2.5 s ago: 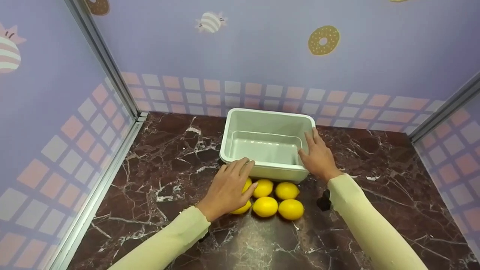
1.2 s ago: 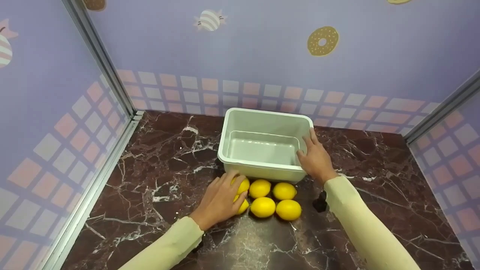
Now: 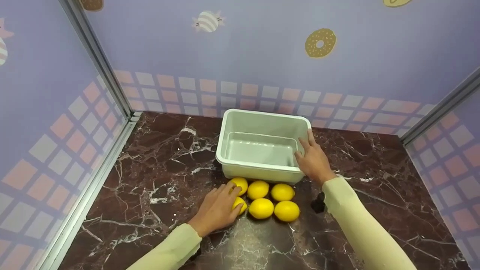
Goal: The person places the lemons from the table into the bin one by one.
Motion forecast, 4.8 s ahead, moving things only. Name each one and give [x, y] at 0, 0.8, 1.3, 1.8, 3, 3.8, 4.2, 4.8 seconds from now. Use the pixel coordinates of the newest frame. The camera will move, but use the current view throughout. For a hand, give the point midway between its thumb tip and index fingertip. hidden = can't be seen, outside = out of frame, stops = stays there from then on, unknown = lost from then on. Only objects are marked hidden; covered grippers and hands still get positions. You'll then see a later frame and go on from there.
left hand: [239, 193] [240, 200] [241, 203] [239, 205] [237, 203] [237, 201] [238, 198] [240, 196]

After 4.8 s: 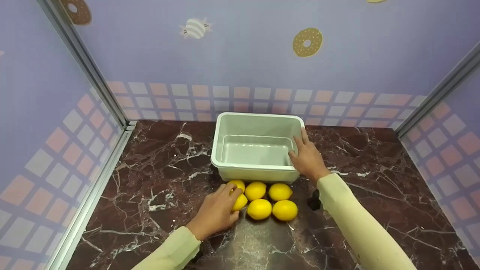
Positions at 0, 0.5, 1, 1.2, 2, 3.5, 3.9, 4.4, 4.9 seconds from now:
yellow lemon: [235, 202] [238, 200] [239, 198] [240, 196] [243, 191] [249, 183] [250, 182] [252, 178] [253, 176]
left hand: [236, 198] [239, 196] [242, 193] [243, 192] [245, 187] [248, 179] [249, 178] [251, 175] [252, 173]

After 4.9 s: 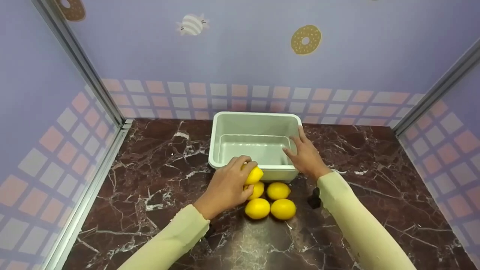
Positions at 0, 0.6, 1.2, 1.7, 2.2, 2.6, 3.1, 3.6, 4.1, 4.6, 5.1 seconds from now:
yellow lemon: [251, 175] [251, 174] [252, 172] [252, 170] [252, 165] [253, 163] [254, 160] [258, 156] [260, 153] [262, 151] [264, 148]
left hand: [251, 172] [251, 170] [252, 168] [253, 165] [253, 162] [254, 159] [255, 157] [258, 152] [261, 149] [263, 147] [264, 145]

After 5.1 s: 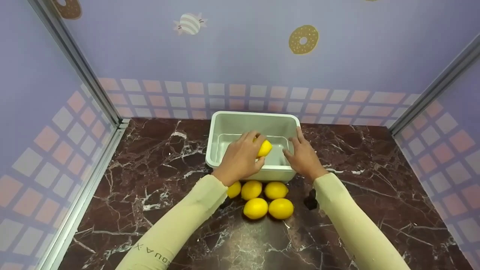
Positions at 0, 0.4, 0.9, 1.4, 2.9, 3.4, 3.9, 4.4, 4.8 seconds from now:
yellow lemon: [262, 148] [263, 146] [265, 143] [267, 141] [267, 135] [265, 132] stops
left hand: [262, 145] [263, 143] [264, 142] [265, 140] [264, 134] stops

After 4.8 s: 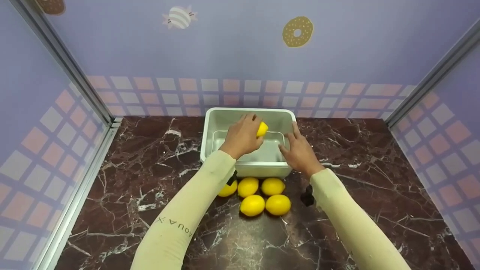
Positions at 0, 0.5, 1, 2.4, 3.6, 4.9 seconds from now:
yellow lemon: [258, 129] [251, 154] stops
left hand: [259, 127] [257, 125] [256, 125] [254, 127] [249, 134] [245, 140]

